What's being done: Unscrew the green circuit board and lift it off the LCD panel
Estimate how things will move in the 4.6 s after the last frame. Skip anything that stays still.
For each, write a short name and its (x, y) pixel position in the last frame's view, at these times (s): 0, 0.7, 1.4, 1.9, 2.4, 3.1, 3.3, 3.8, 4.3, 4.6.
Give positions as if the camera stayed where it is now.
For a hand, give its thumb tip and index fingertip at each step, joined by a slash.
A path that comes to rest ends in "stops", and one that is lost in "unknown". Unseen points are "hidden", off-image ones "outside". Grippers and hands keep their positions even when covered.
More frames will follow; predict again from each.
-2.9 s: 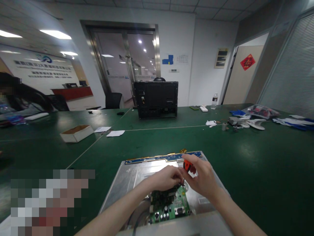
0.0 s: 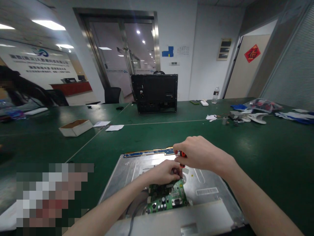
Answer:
right hand: (178, 157)/(178, 157) (180, 162)/(173, 156) (181, 167)/(174, 158) (180, 162)/(177, 158) (176, 157)/(180, 158) (178, 157)/(178, 156) (178, 165)/(176, 158) (181, 162)/(178, 156) (179, 165)/(172, 157) (172, 158)/(180, 160)

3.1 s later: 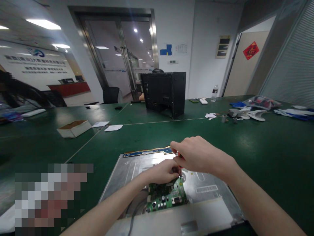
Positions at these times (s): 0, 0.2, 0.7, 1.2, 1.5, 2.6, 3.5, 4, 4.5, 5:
right hand: (177, 156)/(177, 155) (177, 163)/(175, 157) (180, 161)/(177, 155) (178, 163)/(171, 156) (171, 156)/(179, 158) (177, 160)/(176, 151) (178, 155)/(178, 152) (174, 157)/(179, 154) (181, 160)/(175, 154) (180, 161)/(175, 155)

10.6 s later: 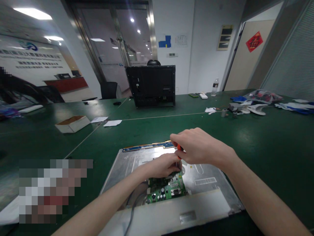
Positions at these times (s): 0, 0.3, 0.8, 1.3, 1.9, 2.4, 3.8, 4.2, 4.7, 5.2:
orange and black screwdriver: (180, 151) (180, 151) (181, 148) (184, 146) (185, 146) (188, 142) (191, 145) (192, 167) stops
left hand: (176, 171)/(182, 173) (176, 171)/(181, 173) (176, 172)/(182, 172) (171, 157)/(173, 157) (152, 161)/(153, 163) (172, 176)/(179, 179) (181, 195)/(185, 194) (182, 194)/(187, 194) (180, 189)/(185, 194) (180, 192)/(186, 194)
right hand: (179, 151)/(178, 148) (178, 150)/(177, 147) (180, 148)/(179, 145) (182, 146)/(182, 142) (183, 146)/(183, 142) (186, 143)/(187, 139) (189, 150)/(189, 144) (193, 175)/(190, 169) (194, 174)/(191, 167) (194, 173)/(189, 166)

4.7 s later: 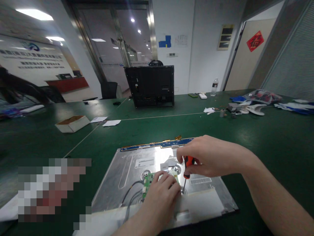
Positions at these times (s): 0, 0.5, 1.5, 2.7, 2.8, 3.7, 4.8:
orange and black screwdriver: (188, 167) (188, 167) (184, 172) (181, 179) (181, 179) (182, 178) (183, 177)
left hand: (175, 189)/(180, 194) (175, 192)/(181, 193) (176, 194)/(181, 195) (176, 190)/(183, 190) stops
right hand: (187, 173)/(184, 167) (187, 173)/(182, 166) (184, 174)/(183, 172) (179, 179)/(181, 179) (181, 182)/(182, 181) (184, 179)/(185, 180) (184, 179)/(184, 176)

